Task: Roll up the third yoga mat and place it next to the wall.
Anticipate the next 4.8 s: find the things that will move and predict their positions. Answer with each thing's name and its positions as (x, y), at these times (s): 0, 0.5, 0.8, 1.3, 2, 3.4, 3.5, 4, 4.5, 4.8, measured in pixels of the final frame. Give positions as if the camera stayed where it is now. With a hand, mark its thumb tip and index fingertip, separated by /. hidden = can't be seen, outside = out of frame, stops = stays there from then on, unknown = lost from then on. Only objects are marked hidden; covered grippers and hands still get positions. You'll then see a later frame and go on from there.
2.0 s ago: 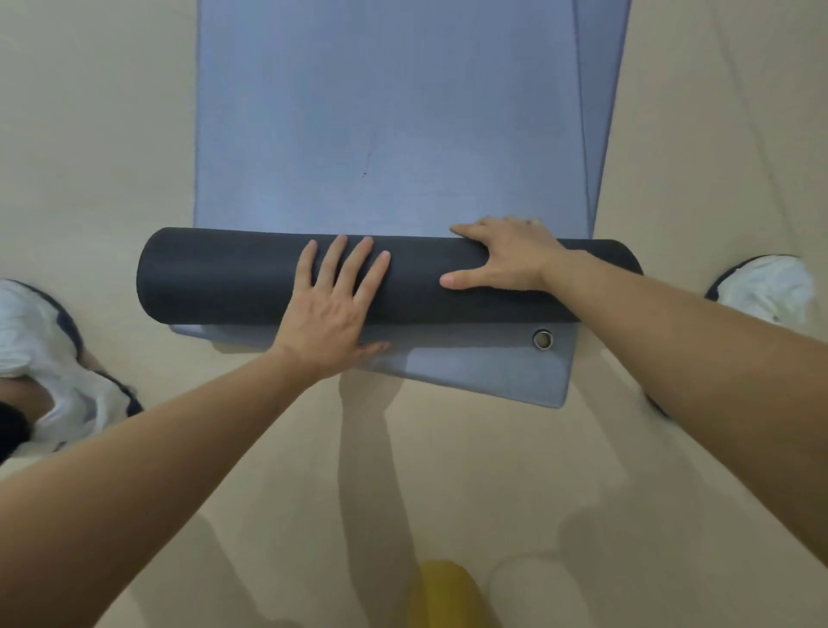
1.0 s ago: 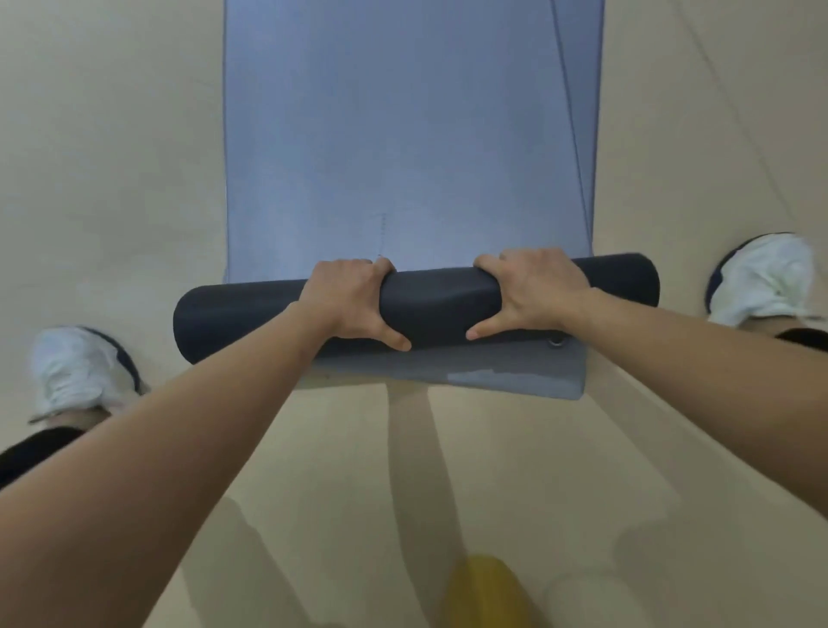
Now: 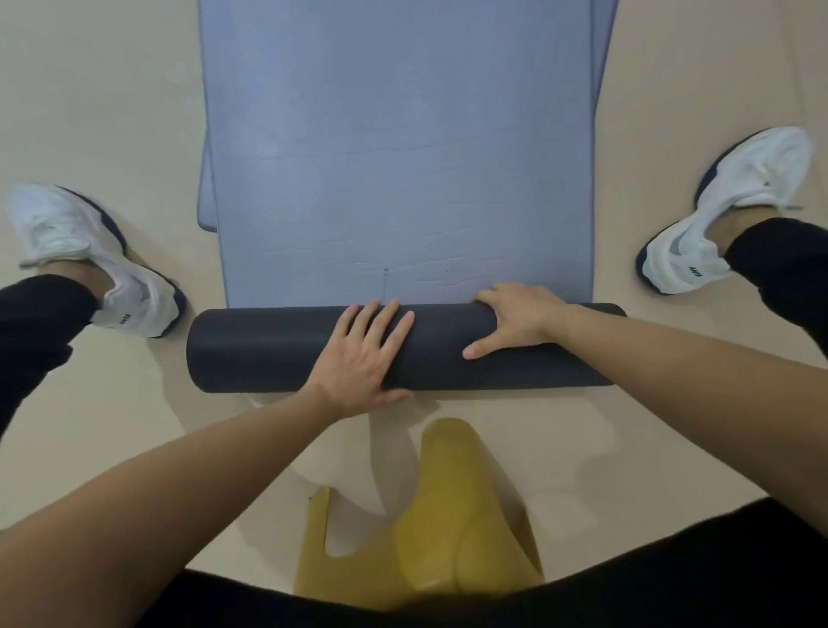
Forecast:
blue and black yoga mat: (411, 324) (412, 298) (411, 288) (410, 256) (410, 184) (420, 239) (422, 275) (416, 330) (420, 306) (414, 275)
left hand: (415, 392)/(402, 312) (414, 327)/(408, 266) (412, 308)/(395, 260) (416, 288)/(386, 234) (399, 212)/(385, 169) (410, 287)/(401, 213) (414, 325)/(403, 251) (406, 373)/(399, 302) (411, 333)/(391, 269) (405, 261)/(391, 233)
right hand: (462, 355)/(477, 312) (449, 360)/(469, 288) (454, 344)/(472, 274) (455, 269)/(471, 213) (451, 207)/(468, 153) (478, 295)/(493, 230) (481, 328)/(494, 267) (479, 365)/(482, 316) (474, 286)/(492, 252) (458, 320)/(469, 254)

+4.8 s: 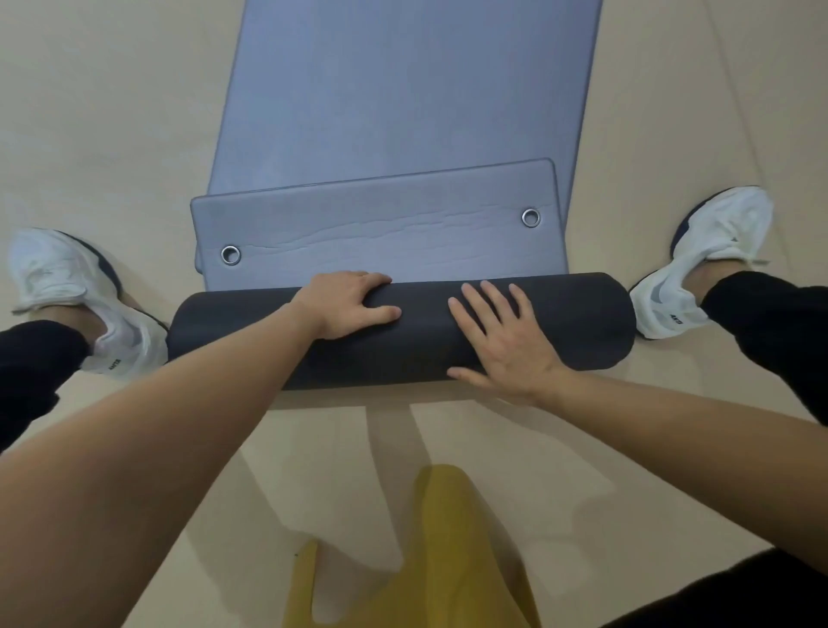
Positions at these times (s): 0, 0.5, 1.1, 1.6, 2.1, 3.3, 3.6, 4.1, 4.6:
blue and black yoga mat: (408, 321) (402, 294) (397, 254) (403, 206) (401, 177) (337, 198) (359, 161) (396, 144) (361, 145)
left hand: (399, 309)/(385, 280) (394, 307)/(372, 264) (395, 208)/(375, 206) (411, 264)/(382, 187) (421, 220)/(381, 129) (461, 311)/(479, 219) (498, 237)/(476, 174) (567, 293)/(504, 219) (561, 299)/(431, 209)
right hand: (451, 366)/(462, 302) (448, 296)/(453, 246) (449, 297)/(469, 224) (443, 200)/(455, 149) (557, 188)/(616, 139) (535, 290)/(561, 254) (549, 272)/(569, 219) (566, 231)/(570, 206) (516, 236)/(530, 213)

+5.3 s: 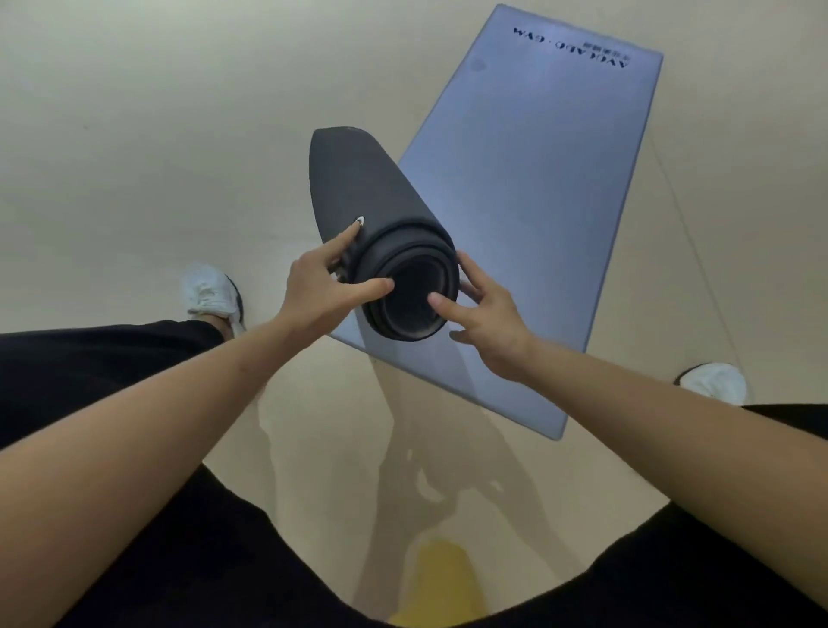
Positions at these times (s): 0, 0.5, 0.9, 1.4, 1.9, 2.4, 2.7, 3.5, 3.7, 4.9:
blue and black yoga mat: (382, 233) (378, 230) (374, 278) (333, 137) (341, 127) (145, 59) outside hidden hidden outside
left hand: (395, 285)/(362, 224) (374, 247)/(360, 206) (309, 322)/(303, 279) (246, 92)/(242, 92) outside unknown
right hand: (427, 296)/(444, 250) (427, 266)/(449, 202) (402, 307)/(425, 225) (357, 81)/(335, 2) outside unknown

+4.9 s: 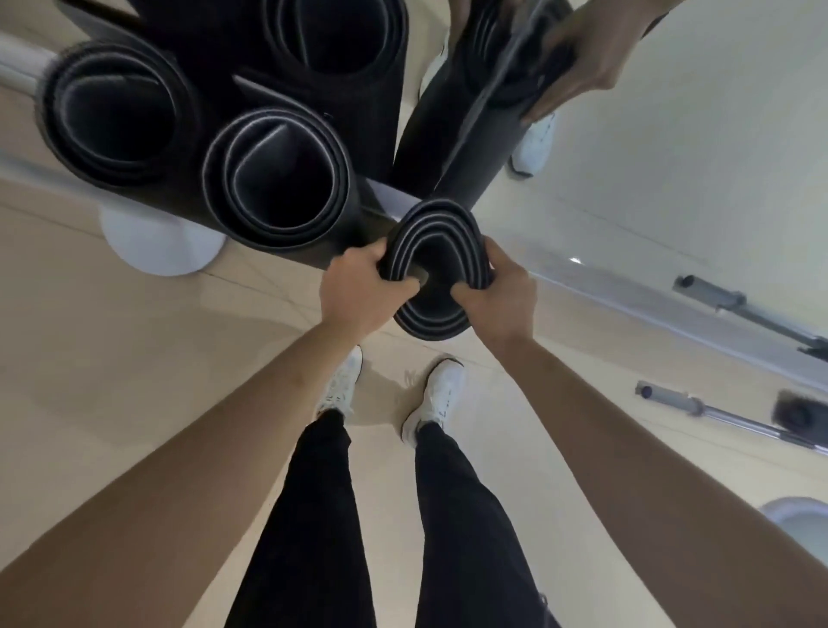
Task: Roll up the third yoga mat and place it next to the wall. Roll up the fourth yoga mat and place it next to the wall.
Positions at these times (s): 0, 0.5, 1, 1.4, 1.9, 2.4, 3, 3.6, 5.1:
blue and black yoga mat: (435, 269) (435, 233) (426, 239) (414, 243) (414, 243) (414, 243) hidden hidden hidden
left hand: (416, 281)/(409, 268) (412, 271)/(362, 216) (407, 279)/(343, 234) (396, 375)/(391, 345) outside outside outside outside outside
right hand: (458, 287)/(461, 243) (468, 250)/(477, 227) (475, 280)/(494, 251) (459, 414)/(472, 378) outside outside outside outside outside

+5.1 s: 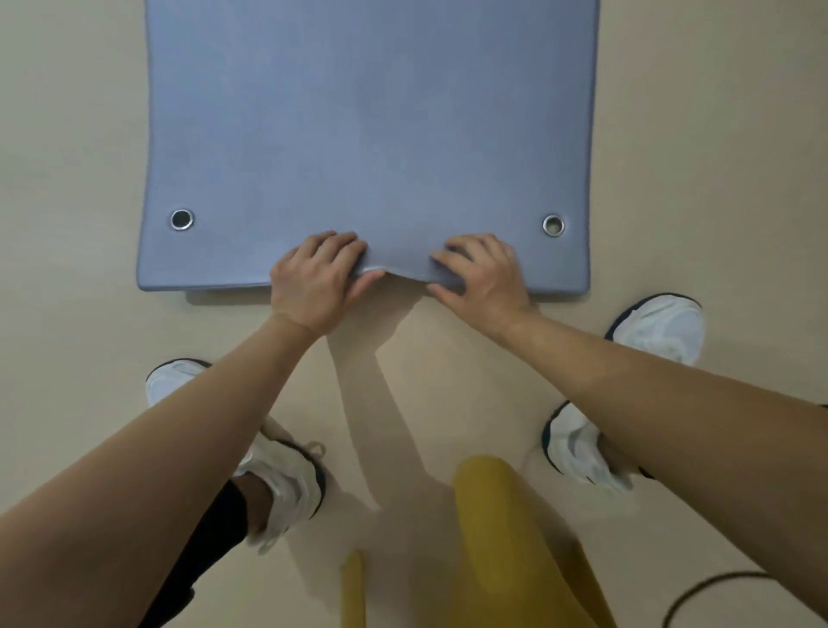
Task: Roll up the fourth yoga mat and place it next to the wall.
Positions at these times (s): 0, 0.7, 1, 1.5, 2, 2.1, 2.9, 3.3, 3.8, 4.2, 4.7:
blue and black yoga mat: (369, 136) outside outside outside (444, 63) (437, 61) (439, 182) (441, 208) (440, 219) (439, 230) (437, 231)
left hand: (377, 262)/(355, 245) (366, 224)/(341, 205) (432, 302)/(359, 300) (450, 423)/(393, 376) (441, 412)/(443, 282) (440, 410)/(440, 269) (435, 409)/(429, 339) (443, 409)/(417, 336) (449, 366)/(399, 321) (447, 315)/(402, 284) (459, 349)/(425, 263)
right hand: (433, 287)/(442, 259) (528, 199)/(536, 209) (711, 264)/(720, 296) (807, 368)/(817, 395) (621, 262)/(665, 282) (598, 258)/(632, 271) (515, 405)/(536, 319) (508, 388)/(548, 368) (499, 334)/(541, 303) (501, 364)/(516, 284) (499, 310)/(507, 254)

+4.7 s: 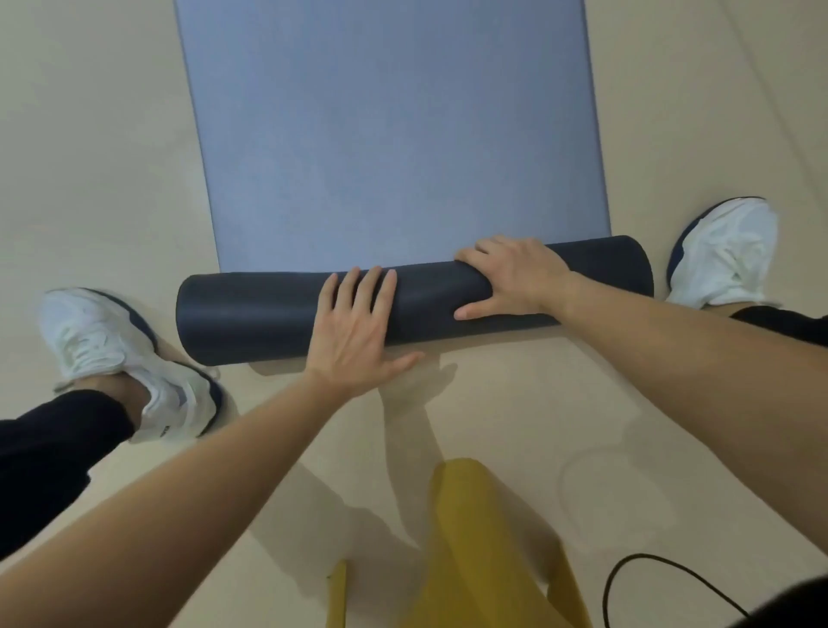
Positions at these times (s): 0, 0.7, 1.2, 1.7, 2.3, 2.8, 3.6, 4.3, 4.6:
blue and black yoga mat: (411, 246) (412, 202) (402, 184) (398, 270) (407, 340) (410, 331) (409, 250) (410, 189) (414, 165)
left hand: (419, 352)/(384, 275) (410, 263)/(386, 219) (418, 245)/(369, 161) (406, 327)/(352, 276) (420, 384)/(373, 345) (410, 356)/(389, 309) (417, 267)/(384, 221) (399, 275)/(385, 166) (401, 233)/(387, 131)
right hand: (454, 313)/(463, 262) (462, 284)/(488, 205) (450, 204)/(479, 175) (437, 295)/(472, 275) (458, 374)/(480, 326) (477, 408)/(476, 330) (467, 286)/(494, 236) (458, 225)/(474, 163) (445, 192)/(480, 137)

